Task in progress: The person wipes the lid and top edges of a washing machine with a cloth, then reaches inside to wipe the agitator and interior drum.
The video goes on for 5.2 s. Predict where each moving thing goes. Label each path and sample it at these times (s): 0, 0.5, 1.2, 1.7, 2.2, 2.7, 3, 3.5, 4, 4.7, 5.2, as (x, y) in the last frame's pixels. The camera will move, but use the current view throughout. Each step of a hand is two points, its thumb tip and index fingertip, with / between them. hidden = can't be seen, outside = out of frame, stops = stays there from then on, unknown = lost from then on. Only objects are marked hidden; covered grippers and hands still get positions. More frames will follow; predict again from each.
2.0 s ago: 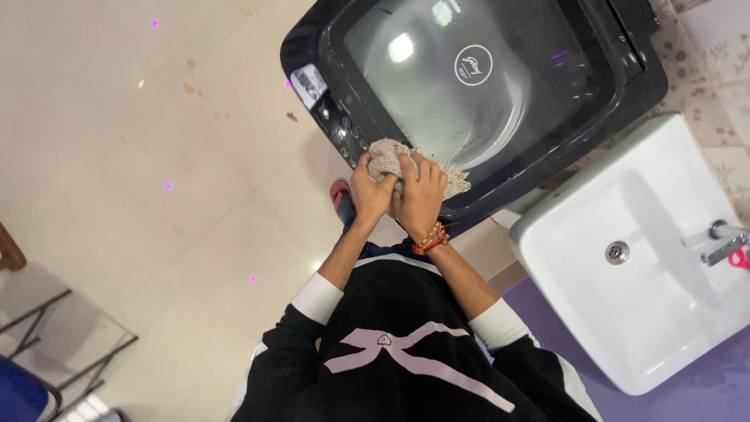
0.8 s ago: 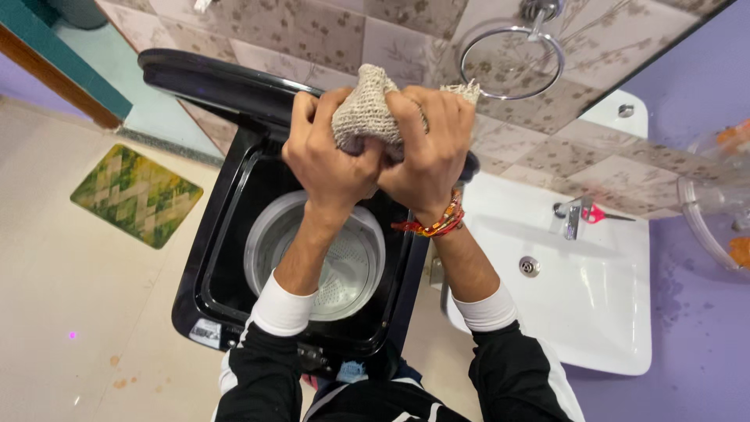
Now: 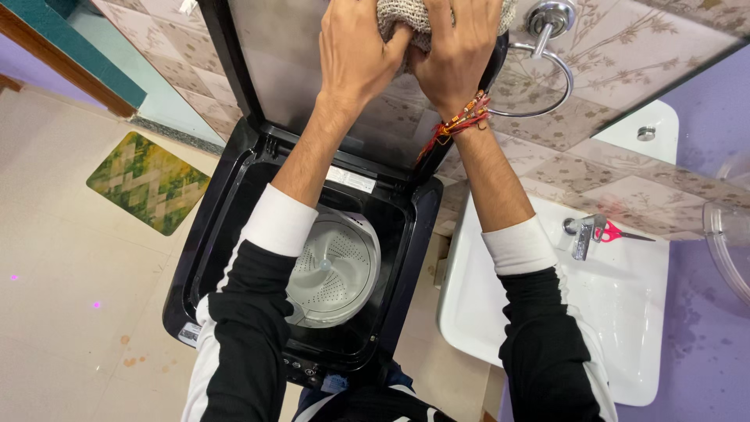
beige woven cloth: (408, 16) (361, 157) (325, 309) (327, 298) (331, 341) (326, 334) (285, 324) (308, 326) (316, 329) (346, 329) (301, 325)
black-framed glass washing machine lid: (352, 70) (341, 228) stops
left hand: (406, 19)/outside (361, 171)/(340, 148) (308, 320)/(309, 299) (309, 316)/(300, 302) (311, 345)/(302, 335) (350, 348)/(333, 322) (330, 339)/(302, 319) (343, 345)/(318, 324) (338, 339)/(311, 322) (360, 347)/(347, 324) (336, 340)/(307, 322)
right hand: (418, 26)/outside (366, 165)/(372, 146) (339, 319)/(335, 296) (343, 307)/(344, 292) (349, 343)/(360, 347) (356, 342)/(339, 325) (330, 336)/(314, 323) (353, 340)/(325, 317) (343, 335)/(325, 317) (357, 334)/(360, 323) (335, 336)/(324, 317)

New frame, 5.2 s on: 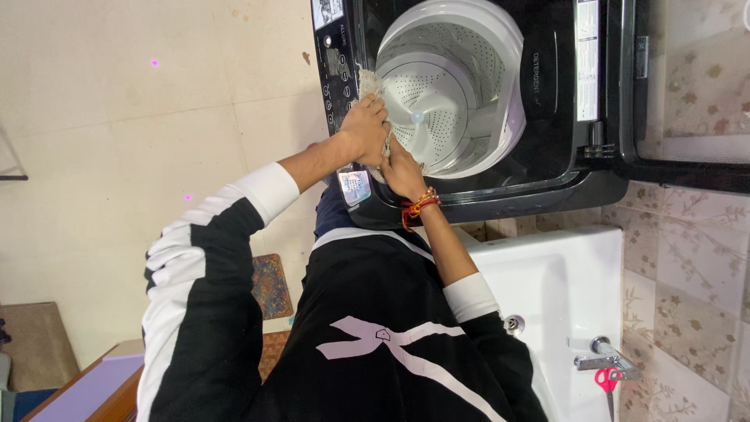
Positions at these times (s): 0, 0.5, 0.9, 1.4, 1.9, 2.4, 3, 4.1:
beige woven cloth: (375, 117) (373, 111) (399, 160) (392, 148) (393, 157) (404, 145) (469, 98) (481, 100)
left hand: (381, 162)/(380, 123) (380, 147)/(378, 113) (384, 186)/(392, 151) (362, 158)/(390, 140) (375, 161)/(396, 152) (410, 131)/(401, 130) (451, 81)/(471, 76) (472, 44)/(470, 38)
right hand: (381, 159)/(391, 138) (378, 145)/(384, 138) (392, 179)/(404, 165) (384, 166)/(395, 160) (393, 166)/(398, 163) (392, 163)/(421, 146) (491, 120)/(501, 90) (502, 145)/(515, 149)

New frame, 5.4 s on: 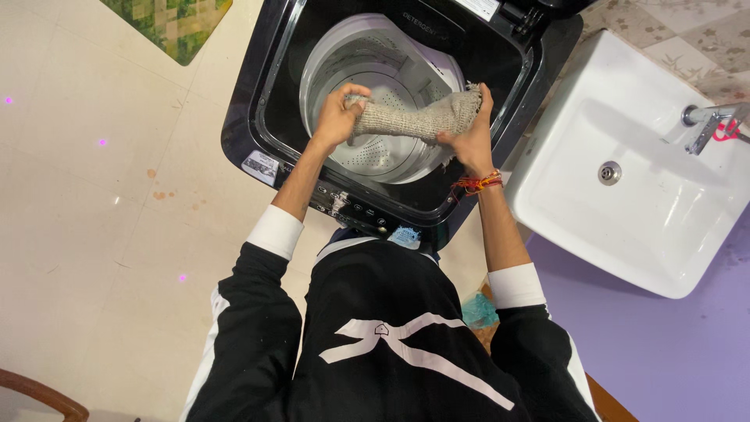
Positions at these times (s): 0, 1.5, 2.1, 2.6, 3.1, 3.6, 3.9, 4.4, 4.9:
beige woven cloth: (412, 118) (397, 186) (362, 177) (396, 186) (409, 187) (421, 188) (405, 190) (430, 182) (429, 180)
left hand: (365, 108)/(364, 91) (372, 196)/(373, 182) (357, 185)/(347, 171) (382, 199)/(371, 186) (398, 206)/(390, 186) (416, 214)/(408, 188) (400, 213)/(384, 194) (432, 211)/(415, 186) (434, 210)/(418, 188)
right hand: (438, 134)/(480, 88) (393, 181)/(399, 181) (370, 190)/(365, 171) (395, 204)/(389, 177) (414, 209)/(406, 183) (432, 214)/(424, 181) (415, 214)/(398, 182) (449, 197)/(427, 170) (452, 198)/(428, 168)

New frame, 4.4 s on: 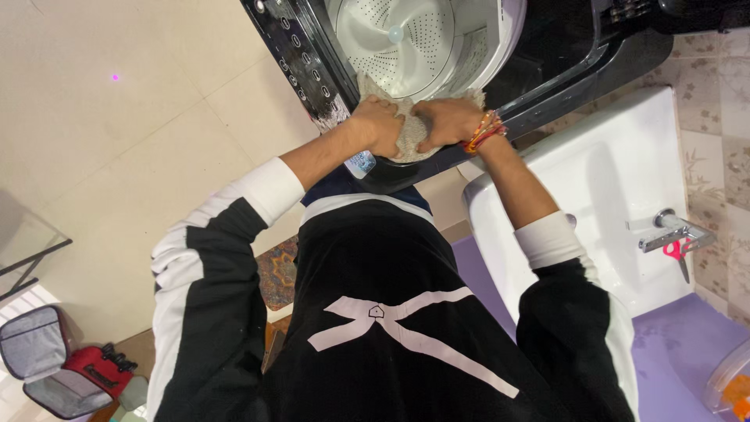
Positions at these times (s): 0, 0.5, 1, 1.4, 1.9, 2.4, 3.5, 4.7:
beige woven cloth: (412, 125) (413, 122) (419, 114) (394, 120) (388, 115) (374, 105) (377, 97) (409, 119)
left hand: (396, 156)/(396, 122) (399, 156)/(398, 124) (409, 126)/(402, 111) (370, 140)/(372, 116) (392, 126)/(382, 112) (373, 136)/(371, 94) (366, 112)/(369, 92) (396, 153)/(402, 119)
right hand: (421, 151)/(417, 111) (423, 154)/(420, 109) (420, 128)/(431, 113) (400, 155)/(400, 121) (390, 157)/(396, 118) (378, 144)/(386, 101) (363, 113)/(378, 87) (404, 160)/(414, 128)

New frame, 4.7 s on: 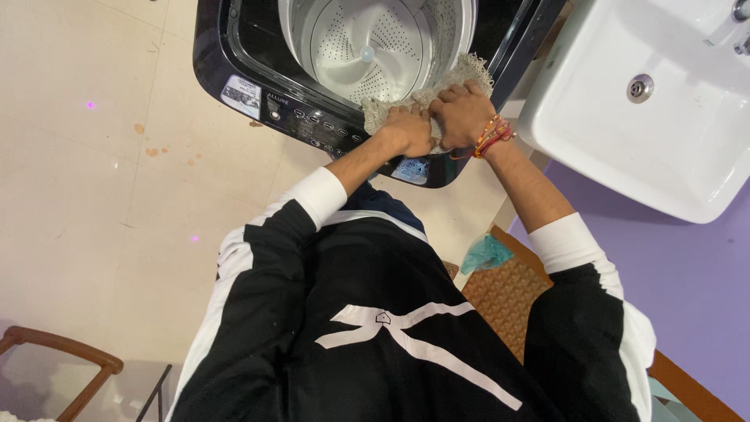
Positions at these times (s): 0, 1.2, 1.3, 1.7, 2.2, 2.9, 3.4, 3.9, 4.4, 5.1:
beige woven cloth: (427, 108) (409, 109) (405, 108) (361, 100) (313, 77) (312, 76) (349, 93) (324, 87) (276, 47) (255, 5)
left hand: (435, 142)/(420, 113) (414, 136)/(403, 118) (406, 136)/(396, 116) (363, 113)/(348, 104) (307, 94)/(313, 69) (303, 92)/(315, 72) (341, 106)/(341, 94) (322, 95)/(320, 83) (272, 73)/(276, 43) (263, 65)/(264, 24)
right hand: (446, 143)/(436, 112) (421, 137)/(422, 118) (413, 135)/(418, 117) (371, 115)/(376, 105) (324, 84)/(330, 75) (313, 89)/(325, 79) (344, 102)/(355, 93) (325, 98)/(337, 89) (276, 75)/(289, 56) (266, 69)/(281, 43)

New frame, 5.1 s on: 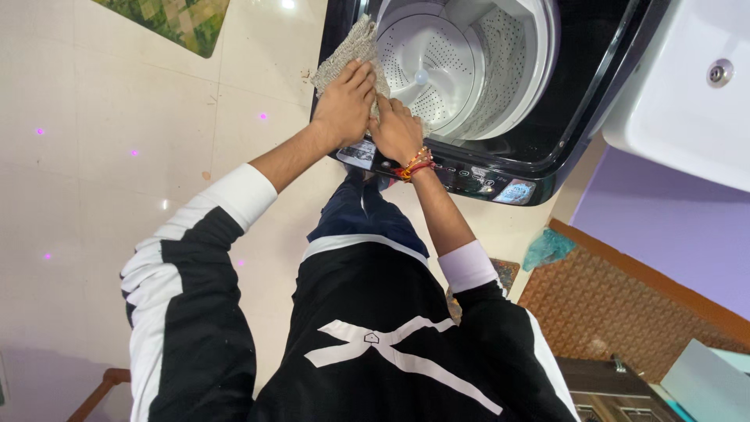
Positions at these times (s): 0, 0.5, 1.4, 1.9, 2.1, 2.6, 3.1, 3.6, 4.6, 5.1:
beige woven cloth: (361, 68) (386, 102) (380, 78) (374, 61) (388, 93) (385, 72) (388, 2) (387, 61) outside outside
left hand: (371, 120)/(369, 83) (390, 126)/(386, 102) (349, 97)/(363, 77) (352, 85)/(370, 57) (358, 118)/(373, 92) (356, 74)/(376, 66) (373, 3)/(388, 4) (366, 54)/(373, 51) outside outside
right hand: (372, 122)/(381, 95) (396, 132)/(402, 113) (350, 106)/(379, 84) (347, 100)/(380, 71) (360, 127)/(385, 97) (350, 83)/(387, 72) (366, 9)/(385, 13) (366, 55)/(387, 59) outside outside

